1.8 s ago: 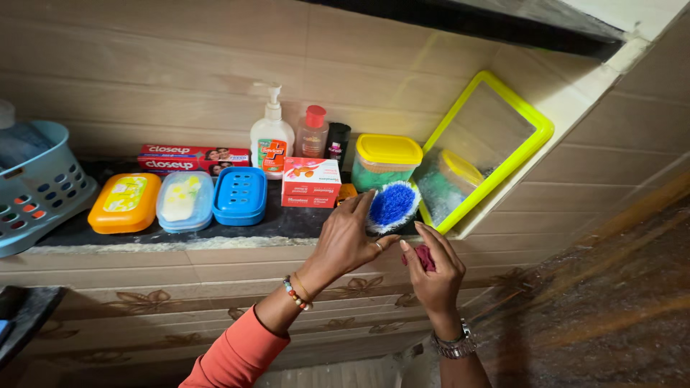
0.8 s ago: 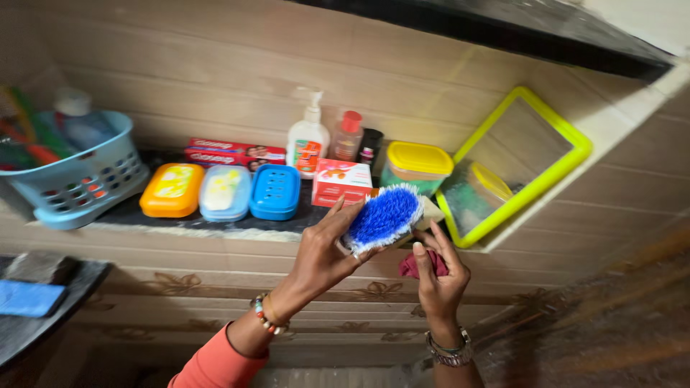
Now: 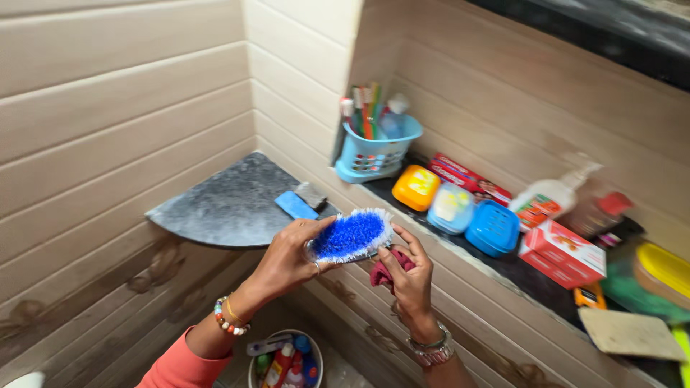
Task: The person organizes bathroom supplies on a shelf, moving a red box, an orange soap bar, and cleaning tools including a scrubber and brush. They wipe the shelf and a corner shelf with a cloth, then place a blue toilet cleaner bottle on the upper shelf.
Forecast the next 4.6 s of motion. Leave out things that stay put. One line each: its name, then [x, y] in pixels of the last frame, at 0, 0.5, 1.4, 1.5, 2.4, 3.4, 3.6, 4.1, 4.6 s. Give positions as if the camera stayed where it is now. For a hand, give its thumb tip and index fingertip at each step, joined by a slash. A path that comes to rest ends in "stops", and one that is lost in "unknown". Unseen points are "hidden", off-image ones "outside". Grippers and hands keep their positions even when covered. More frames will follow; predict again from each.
oval blue and white scrub brush: [349, 236] [266, 206] [231, 181] [243, 180] [281, 173] [275, 168] stops
dark red cloth: [389, 268] [307, 229] [267, 219] [269, 221] [308, 240] hidden hidden hidden [316, 224]
left hand: [336, 266]/[334, 218] [252, 231]/[248, 192] [233, 203]/[216, 171] [241, 201]/[230, 172] [263, 168]/[276, 157] [276, 185]/[288, 171] [275, 191]/[287, 174] [276, 185]/[278, 177] [270, 188]/[272, 162]
right hand: [381, 251]/[391, 227] [295, 215]/[303, 194] [251, 208]/[263, 188] [254, 211]/[265, 191] [297, 225]/[307, 206] [299, 227]/[311, 208] [296, 225]/[301, 199] [289, 227]/[281, 207] [287, 227]/[279, 207]

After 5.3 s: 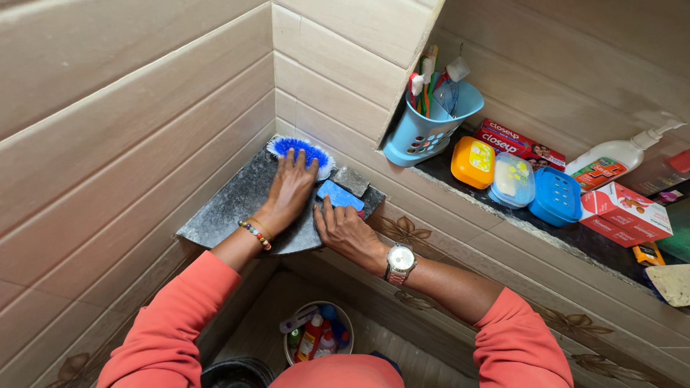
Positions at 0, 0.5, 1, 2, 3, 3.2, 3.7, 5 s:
rectangular cream brush with blue bristles: [671, 285] [671, 285] [671, 285] [671, 285] [671, 285] [671, 285] [676, 281] [604, 271]
dark red cloth: [361, 216] [362, 216] [361, 216] [381, 234] [486, 348] [529, 344] outside [664, 322]
left hand: [303, 177]/[312, 156] [301, 184]/[307, 158] [305, 192]/[312, 161] [337, 213]/[340, 209] outside outside [677, 308]/[665, 254] [591, 290]/[613, 249]
right hand: [332, 222]/[321, 202] [331, 223]/[324, 202] [330, 223]/[325, 203] [355, 241]/[348, 219] [480, 339]/[478, 330] [542, 355]/[545, 345] outside [639, 305]/[672, 288]

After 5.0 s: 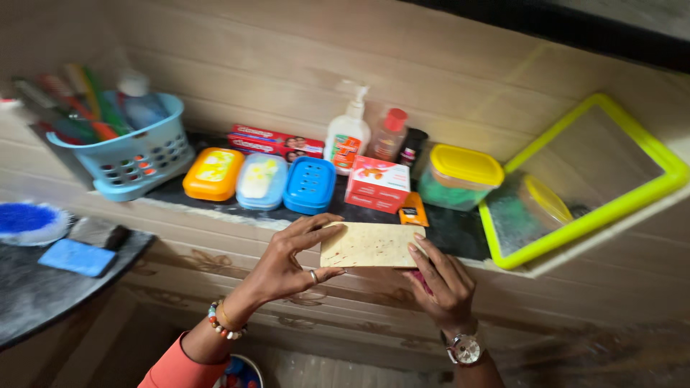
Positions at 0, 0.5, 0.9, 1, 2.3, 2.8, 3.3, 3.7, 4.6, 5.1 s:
rectangular cream brush with blue bristles: [372, 246] [252, 249] [126, 272] [102, 277] outside outside outside outside outside outside
dark red cloth: [420, 280] [316, 275] hidden hidden [25, 251] [12, 264] hidden hidden [45, 291] outside
left hand: [338, 274]/[343, 226] [208, 289]/[204, 237] [70, 320]/[54, 274] [45, 324]/[32, 281] outside outside outside outside outside outside
right hand: [407, 270]/[412, 245] [310, 265]/[297, 244] [187, 275]/[169, 257] [165, 278]/[147, 258] outside/[1, 222] outside outside [11, 311]/[7, 295] [21, 331]/[23, 295] outside

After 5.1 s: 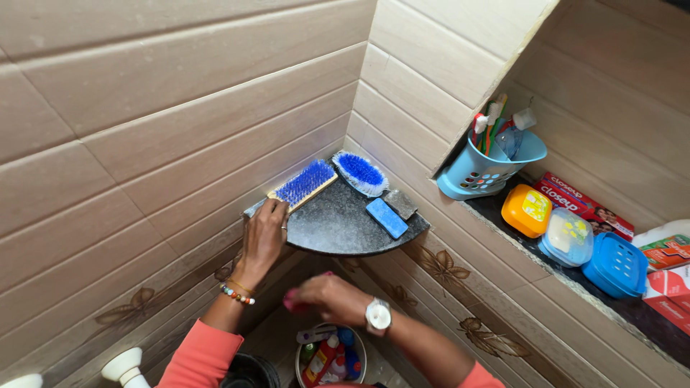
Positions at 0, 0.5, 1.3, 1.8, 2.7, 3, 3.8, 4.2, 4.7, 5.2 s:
blue soap bar: [387, 218] [389, 216] [361, 217] [331, 207] [334, 199] stops
dark red cloth: [294, 299] [405, 267] [384, 260] [357, 239] hidden hidden [364, 226] [377, 231] [442, 279] [538, 290]
left hand: [284, 213]/[286, 205] [364, 224]/[362, 201] [343, 234]/[338, 210] [329, 230]/[311, 205] [330, 217]/[319, 204] [330, 219]/[317, 203] [328, 222]/[317, 204] [325, 227]/[316, 211] [410, 228]/[408, 208] [459, 194]/[440, 169]
right hand: [324, 303]/[297, 298] [401, 238]/[416, 230] [375, 234]/[383, 214] [354, 210]/[354, 193] [401, 218]/[417, 204] [396, 217]/[410, 203] [352, 231]/[365, 210] [374, 247]/[371, 232] [440, 269]/[451, 282] [538, 276]/[554, 267]

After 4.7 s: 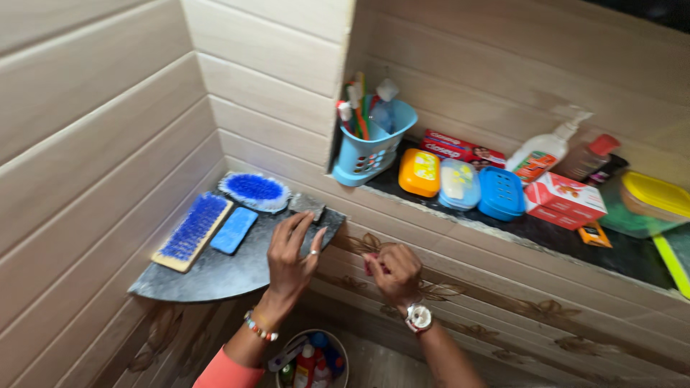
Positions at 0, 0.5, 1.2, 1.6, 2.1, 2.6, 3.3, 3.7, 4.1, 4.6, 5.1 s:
dark red cloth: [371, 264] [450, 241] [501, 235] [496, 233] [500, 234] [504, 235] [570, 245] [563, 245] [568, 245] [572, 252] [456, 283]
left hand: [321, 232]/[311, 213] [357, 178]/[331, 160] [461, 212]/[456, 177] [469, 209]/[465, 174] [464, 207]/[462, 173] [470, 212]/[465, 175] [542, 217]/[533, 182] [543, 212]/[546, 180] [542, 211]/[546, 180] [489, 263]/[510, 244] [453, 344]/[447, 346]
right hand: [367, 255]/[380, 264] [446, 228]/[455, 217] [490, 214]/[512, 188] [488, 214]/[497, 191] [489, 216]/[497, 191] [494, 217]/[518, 192] [579, 224]/[604, 210] [568, 223]/[590, 207] [573, 223]/[601, 208] [570, 256]/[584, 246] [462, 287]/[460, 277]

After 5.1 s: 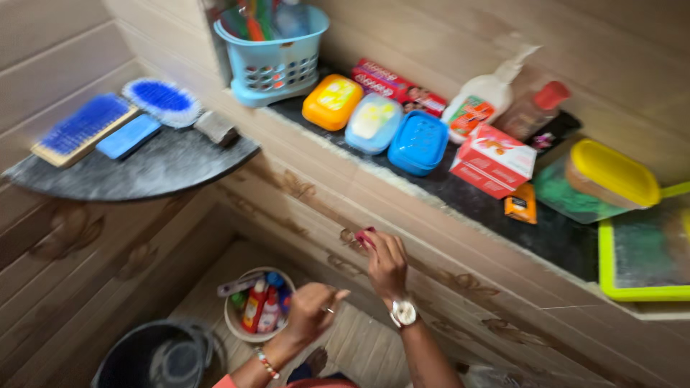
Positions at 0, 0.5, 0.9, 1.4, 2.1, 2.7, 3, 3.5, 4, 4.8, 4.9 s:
dark red cloth: [364, 238] [309, 318] [292, 352] [279, 335] [300, 307] [300, 302] [304, 308] [309, 318] [311, 326] [310, 346] [302, 356]
blue toilet cleaner bottle with red cap: [286, 301] [286, 301] [286, 301] [286, 301] [286, 301] [286, 301] [286, 296] [287, 296] [284, 298] [289, 341] [288, 344]
left hand: [344, 297]/[336, 297] outside/[262, 385] outside [225, 383]/[219, 381] [250, 345]/[249, 340] [283, 317]/[283, 312] [294, 307]/[295, 300] [292, 309]/[293, 304] [291, 310]/[291, 305] [285, 337]/[268, 337] [281, 344]/[263, 342]
right hand: [372, 244]/[368, 233] [309, 314]/[314, 312] [292, 348]/[297, 344] [280, 331]/[283, 325] [300, 302]/[303, 299] [299, 296]/[303, 296] [305, 301]/[308, 301] [310, 312]/[313, 313] [311, 319]/[315, 318] [293, 351]/[312, 322] [275, 353]/[304, 323]

